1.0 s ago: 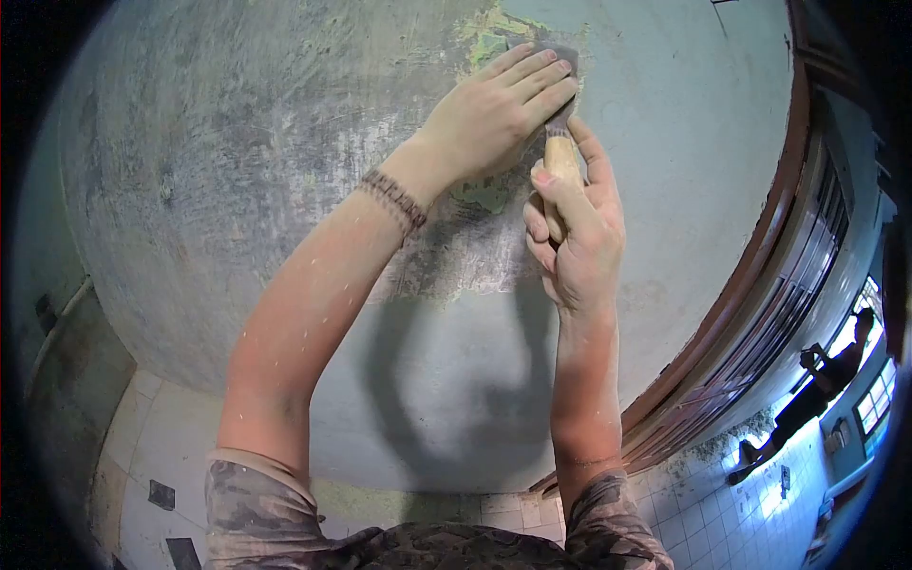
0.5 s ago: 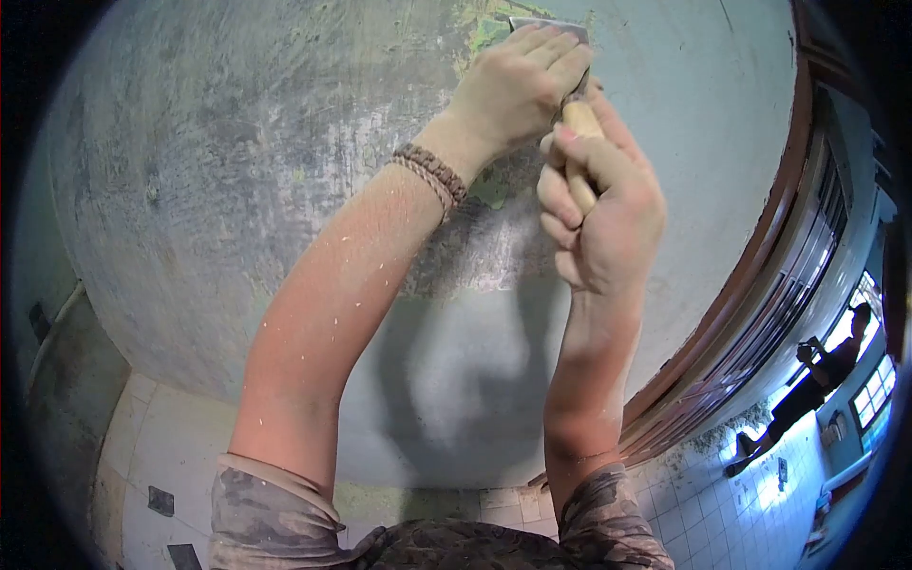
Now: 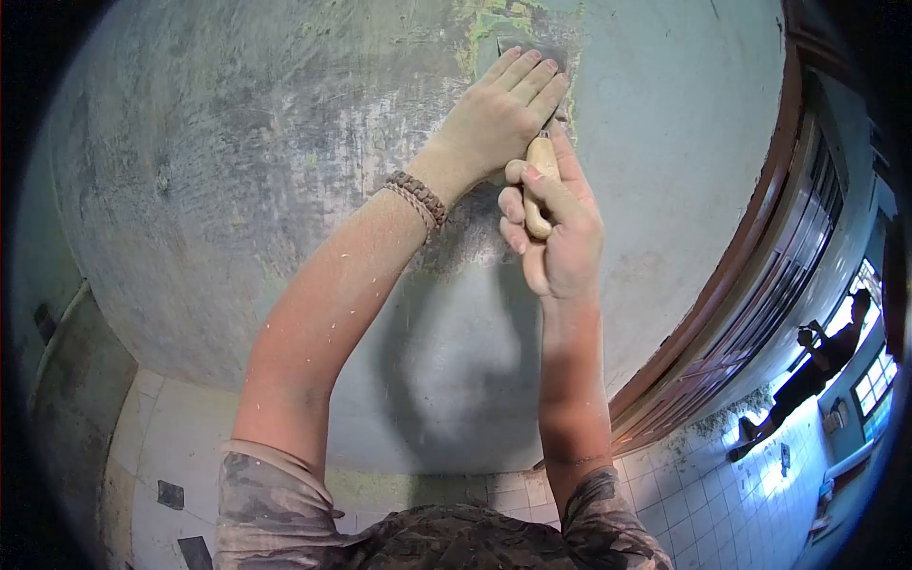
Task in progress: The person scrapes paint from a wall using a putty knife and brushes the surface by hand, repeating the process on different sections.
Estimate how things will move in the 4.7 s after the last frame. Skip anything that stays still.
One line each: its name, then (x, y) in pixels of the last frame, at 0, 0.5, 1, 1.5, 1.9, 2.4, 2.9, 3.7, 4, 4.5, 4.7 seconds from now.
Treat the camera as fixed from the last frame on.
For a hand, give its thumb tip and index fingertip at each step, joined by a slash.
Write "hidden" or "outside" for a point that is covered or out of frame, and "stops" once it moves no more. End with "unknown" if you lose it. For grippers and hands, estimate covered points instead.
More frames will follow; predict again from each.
putty knife with wooden handle: (542, 138) (560, 100) (560, 100) (537, 103) (544, 58) (549, 113) (538, 104) (514, 79) (517, 109) (514, 108) (524, 89)
left hand: (552, 114)/(565, 79) (571, 83)/(584, 50) (572, 84)/(583, 54) (551, 83)/(562, 48) (550, 50)/(556, 17) (559, 98)/(574, 59) (545, 84)/(560, 47) (531, 67)/(550, 35) (531, 89)/(552, 56) (535, 83)/(554, 49) (538, 75)/(556, 43)
right hand: (536, 161)/(546, 122) (572, 109)/(559, 78) (566, 100)/(553, 72) (544, 114)/(539, 82) (551, 56)/(545, 65) (555, 120)/(541, 86) (543, 114)/(538, 84) (514, 82)/(505, 63) (515, 117)/(508, 89) (517, 106)/(501, 81) (526, 93)/(502, 75)

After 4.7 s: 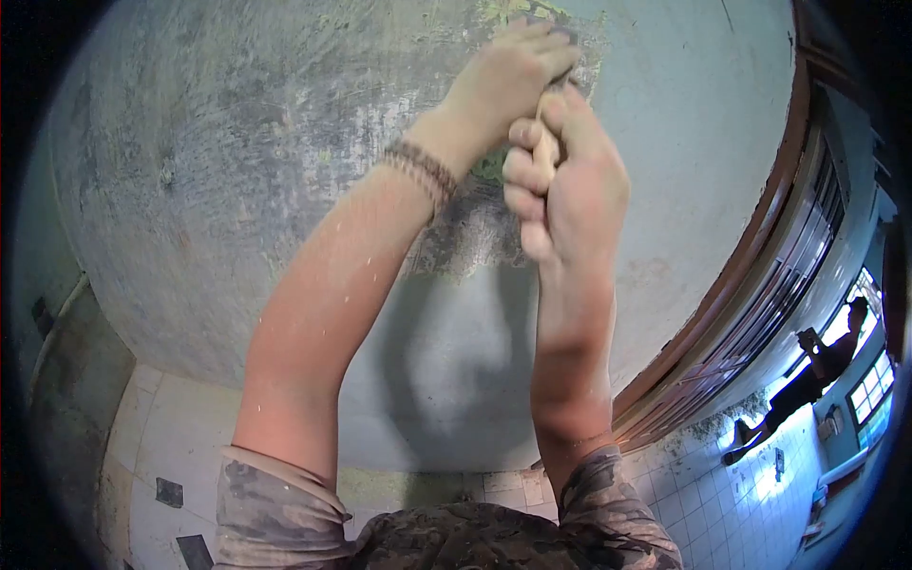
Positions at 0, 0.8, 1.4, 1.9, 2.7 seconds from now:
putty knife with wooden handle: (550, 97) (553, 106) (547, 107) (546, 125) (554, 98)
left hand: (562, 82)/(581, 51) (570, 90)/(585, 59) (571, 87)/(585, 56) (565, 102)/(580, 69) (569, 80)/(583, 49)
right hand: (557, 103)/(531, 82) (558, 111)/(539, 85) (551, 108)/(535, 96) (550, 130)/(534, 109) (557, 100)/(536, 78)

